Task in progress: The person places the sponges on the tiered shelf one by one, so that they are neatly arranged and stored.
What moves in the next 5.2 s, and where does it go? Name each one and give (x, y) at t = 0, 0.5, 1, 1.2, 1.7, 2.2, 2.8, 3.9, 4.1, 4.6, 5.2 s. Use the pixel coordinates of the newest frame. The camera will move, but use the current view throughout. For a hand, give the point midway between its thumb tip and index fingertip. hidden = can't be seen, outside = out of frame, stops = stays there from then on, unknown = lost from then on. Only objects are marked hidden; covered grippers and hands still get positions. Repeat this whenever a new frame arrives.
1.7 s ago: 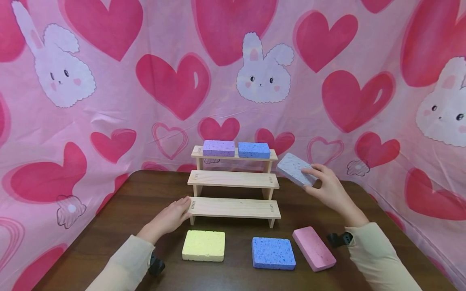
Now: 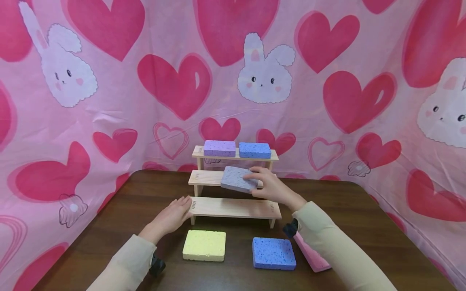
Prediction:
gray sponge: (240, 179) (227, 178) (220, 177) stops
right hand: (247, 187) (234, 184) (226, 182) (225, 181) (223, 180) (222, 179) (222, 178) (235, 183) (239, 186) (251, 195) (267, 205)

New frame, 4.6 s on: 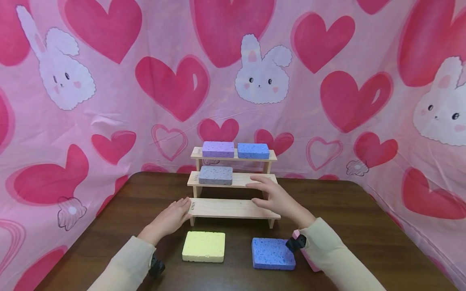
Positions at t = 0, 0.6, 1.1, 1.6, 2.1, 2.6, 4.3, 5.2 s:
pink sponge: (307, 253) (307, 253) (307, 253) (307, 253) (307, 253) (312, 250) (316, 222) (297, 202)
right hand: (249, 195) (265, 205) (281, 212) (292, 221) (299, 232) (307, 244) (322, 230) (306, 209)

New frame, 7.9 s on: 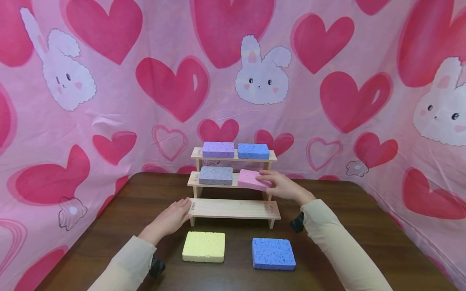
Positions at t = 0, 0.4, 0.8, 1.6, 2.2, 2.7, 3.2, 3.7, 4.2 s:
right hand: (260, 186) (260, 183) (260, 182) (263, 184) (270, 193) (272, 210) (273, 232) (275, 248) (277, 260)

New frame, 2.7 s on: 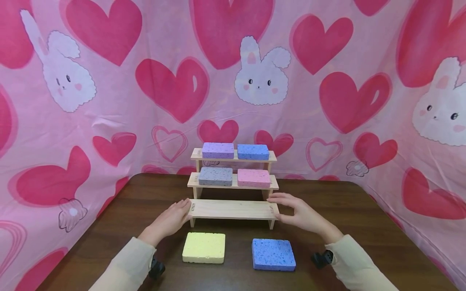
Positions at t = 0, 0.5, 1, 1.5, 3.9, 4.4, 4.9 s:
blue sponge: (274, 255) (274, 255) (274, 255) (273, 254) (263, 235) (253, 231) (241, 226)
right hand: (272, 211) (273, 233) (275, 249) (277, 261) (266, 241) (256, 237) (244, 232)

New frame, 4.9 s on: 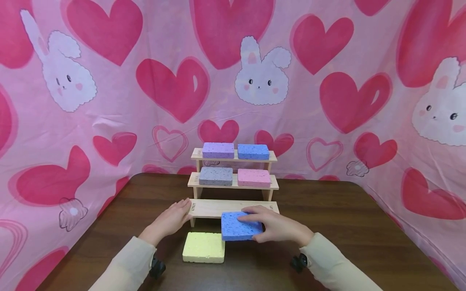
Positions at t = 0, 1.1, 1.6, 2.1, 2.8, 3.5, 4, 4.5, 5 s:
blue sponge: (242, 226) (222, 213) (218, 210) (216, 207) stops
right hand: (244, 232) (223, 219) (220, 216) (218, 212) (217, 210) (219, 209) (219, 215) (215, 233) (213, 249)

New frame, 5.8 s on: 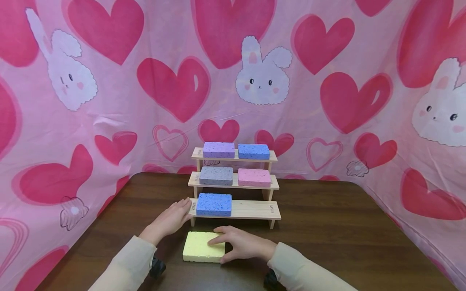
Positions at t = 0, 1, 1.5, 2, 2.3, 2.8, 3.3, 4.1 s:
yellow sponge: (205, 247) (209, 247) (216, 245) (224, 240) (231, 232) (242, 219) (252, 209) (257, 209)
right hand: (213, 257) (218, 254) (226, 251) (236, 245) (242, 239) (253, 226) (262, 217) (265, 216)

